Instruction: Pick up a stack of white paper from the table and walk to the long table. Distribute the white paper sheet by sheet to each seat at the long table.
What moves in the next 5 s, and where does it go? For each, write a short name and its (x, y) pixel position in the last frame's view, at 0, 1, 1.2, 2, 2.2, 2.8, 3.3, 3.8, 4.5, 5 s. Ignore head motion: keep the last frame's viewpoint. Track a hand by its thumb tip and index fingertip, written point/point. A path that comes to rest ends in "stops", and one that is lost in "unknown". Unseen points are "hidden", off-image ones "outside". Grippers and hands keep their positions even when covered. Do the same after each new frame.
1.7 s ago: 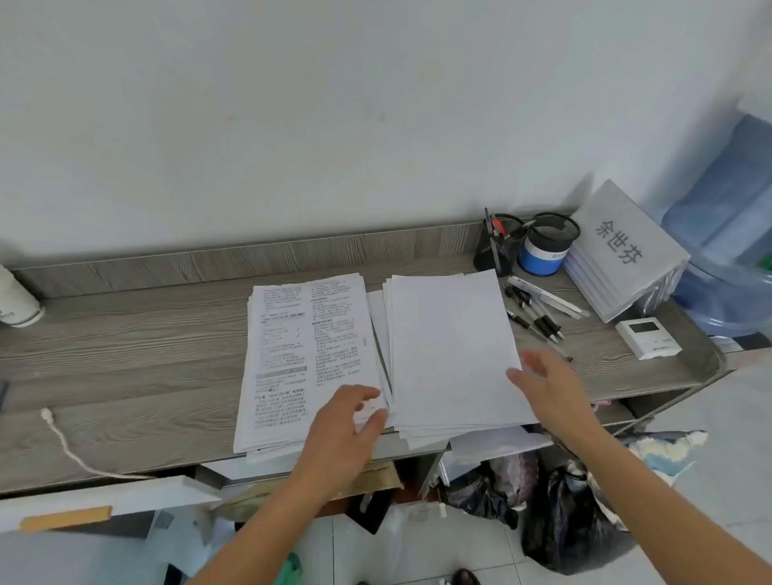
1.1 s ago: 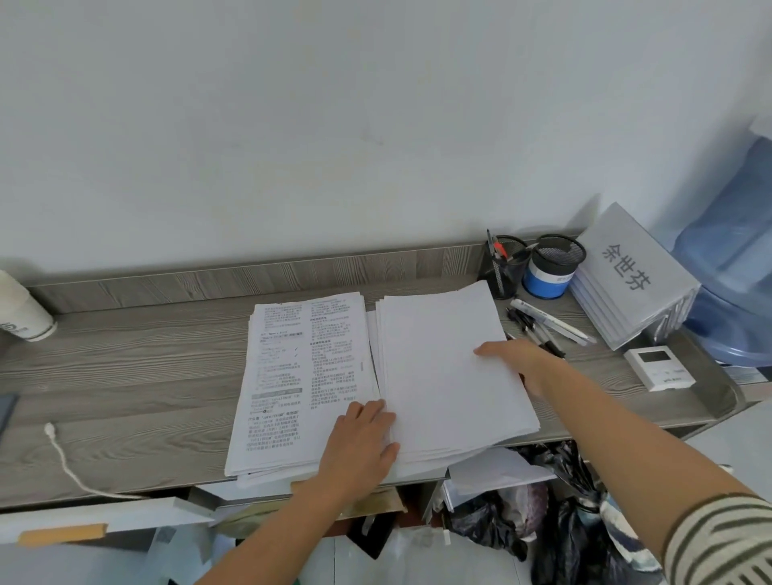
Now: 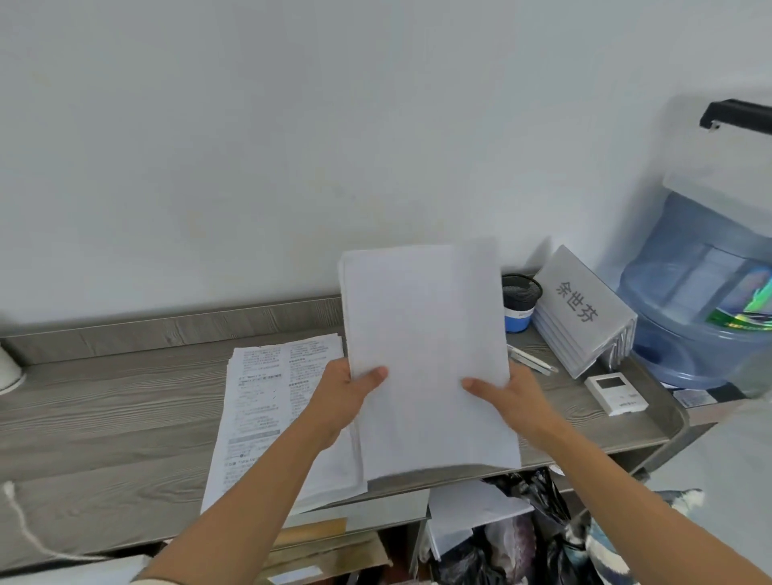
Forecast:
stack of blank white paper: (428, 359) outside outside hidden hidden hidden hidden hidden hidden hidden
left hand: (384, 366)/(387, 360) outside unknown
right hand: (464, 382)/(462, 368) outside outside unknown

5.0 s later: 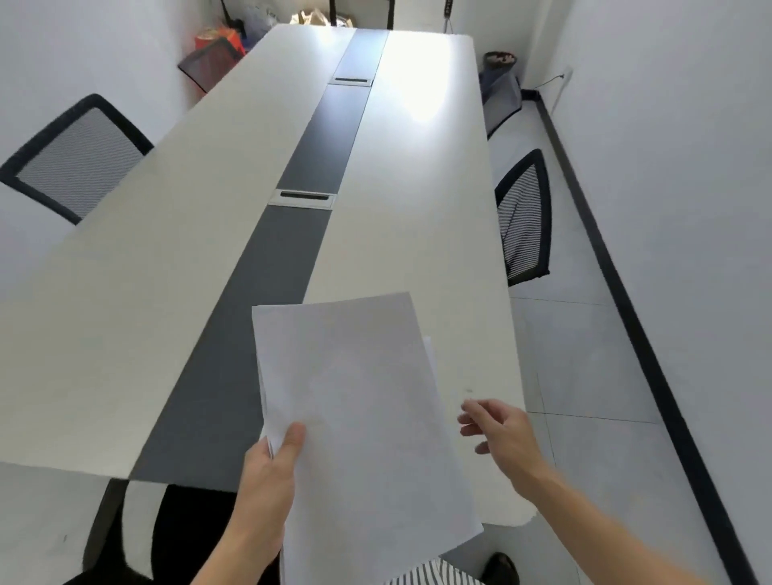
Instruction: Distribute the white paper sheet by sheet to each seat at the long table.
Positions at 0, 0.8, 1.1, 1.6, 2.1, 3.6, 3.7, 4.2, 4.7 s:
stack of blank white paper: (359, 437) (750, 436) (743, 349) (703, 222) (624, 156) (508, 147) (509, 139) (554, 103) (599, 70)
white paper sheet: (397, 395) (409, 366) (409, 366) (409, 366) (409, 366) (409, 366) (409, 366) hidden hidden
white paper sheet: hidden hidden hidden hidden (617, 167) (455, 169) stops
left hand: (303, 421)/(318, 419) (696, 400)/(702, 419) (685, 321)/(696, 336) (660, 205)/(666, 216) (600, 152)/(606, 154) (507, 147)/(499, 158) (507, 139)/(499, 151) (541, 97)/(540, 101) (583, 62)/(583, 73)
right hand: (467, 402)/(459, 413) outside outside (751, 222)/(737, 228) (654, 144)/(644, 148) (463, 144)/(456, 145) (474, 128)/(468, 132) (561, 95)/(559, 105) (609, 63)/(606, 64)

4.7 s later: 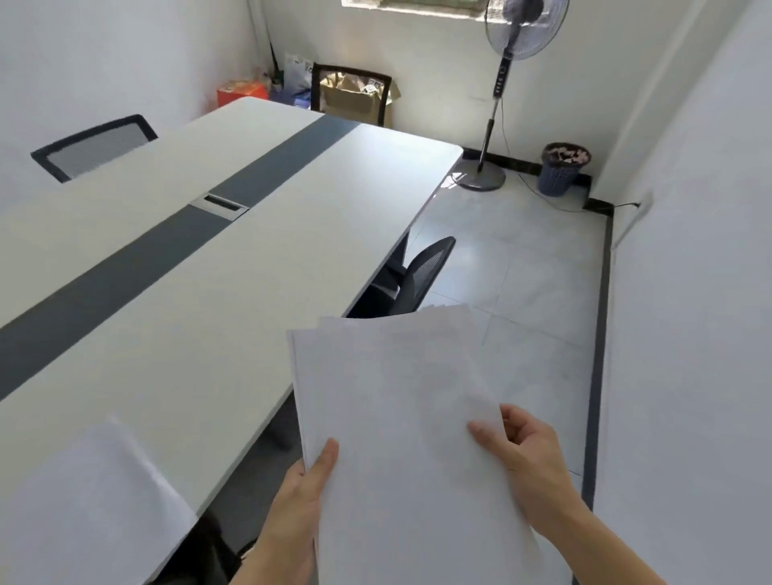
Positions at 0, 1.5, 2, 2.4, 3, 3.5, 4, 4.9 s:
stack of blank white paper: (413, 456) (367, 222) (378, 221) (379, 200) (467, 152) (515, 124) (488, 78) (424, 63)
white paper sheet: hidden (361, 202) (361, 229) (355, 218) stops
left hand: (343, 440)/(360, 450) (342, 225)/(347, 226) (361, 215)/(361, 242) (352, 201)/(356, 210) (442, 144)/(445, 151) (489, 115)/(492, 125) (463, 76)/(470, 79) (415, 59)/(415, 65)
right hand: (470, 426)/(469, 421) (389, 187)/(383, 188) (386, 208)/(379, 203) (393, 185)/(392, 196) (493, 149)/(494, 163) (538, 115)/(538, 129) (511, 74)/(510, 74) (435, 54)/(438, 56)

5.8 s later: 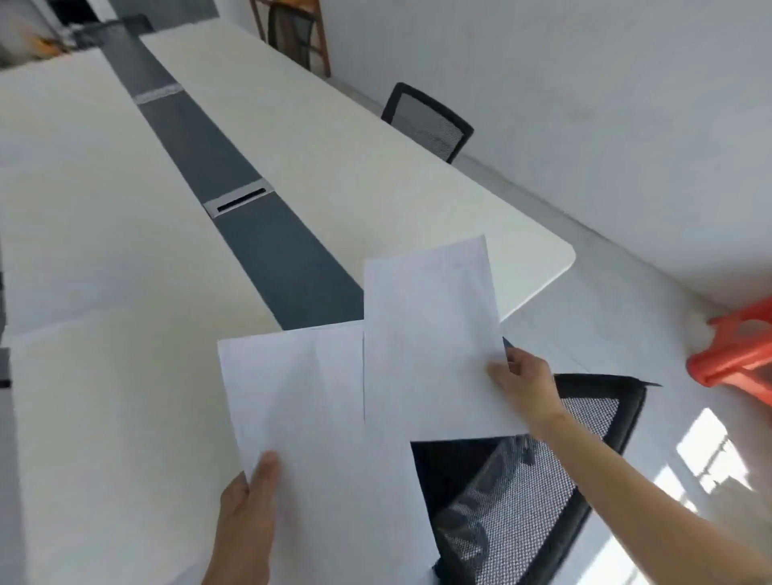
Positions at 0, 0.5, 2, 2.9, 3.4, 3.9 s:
stack of blank white paper: (326, 464) (292, 581) outside (673, 145) (593, 99) (503, 80)
white paper sheet: (437, 344) (408, 331) (389, 311) stops
white paper sheet: hidden hidden hidden (689, 136) (599, 90) (505, 71)
left hand: (275, 448)/(286, 449) outside outside (635, 145)/(645, 146) (574, 109)/(582, 112) (490, 89)/(501, 91)
right hand: (494, 372)/(487, 370) (452, 343)/(448, 343) outside (721, 143)/(721, 143) (619, 89)/(614, 90) (520, 66)/(518, 67)

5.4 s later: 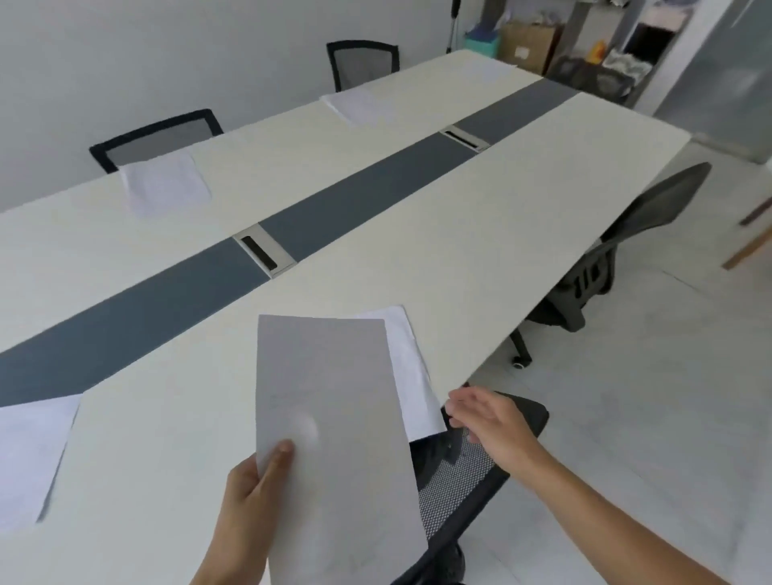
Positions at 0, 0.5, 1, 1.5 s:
stack of blank white paper: (338, 452) (588, 430) (762, 399) (758, 255)
left hand: (291, 444)/(316, 459) (545, 406)/(566, 429) (703, 370)/(717, 389) (710, 229)/(721, 243)
right hand: (446, 403)/(444, 398) (642, 452)/(630, 436) outside outside

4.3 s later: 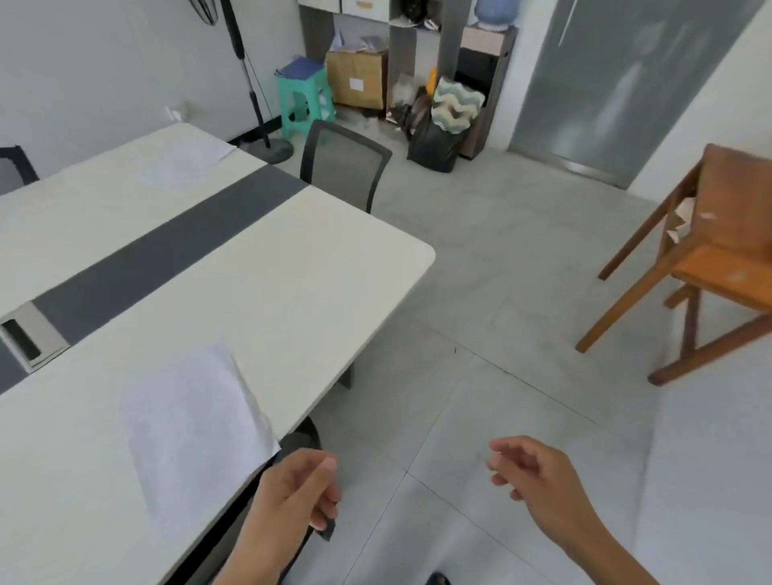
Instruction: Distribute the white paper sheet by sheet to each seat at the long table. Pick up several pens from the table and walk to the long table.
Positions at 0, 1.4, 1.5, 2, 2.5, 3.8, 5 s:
left hand: (330, 466)/(340, 471) (482, 130)/(486, 131) (474, 125)/(478, 126) (429, 68)/(433, 69) (415, 35)/(418, 35) outside outside
right hand: (493, 461)/(488, 456) (557, 135)/(555, 132) (547, 116)/(546, 111) (489, 63)/(487, 60) (462, 34)/(461, 32) outside outside

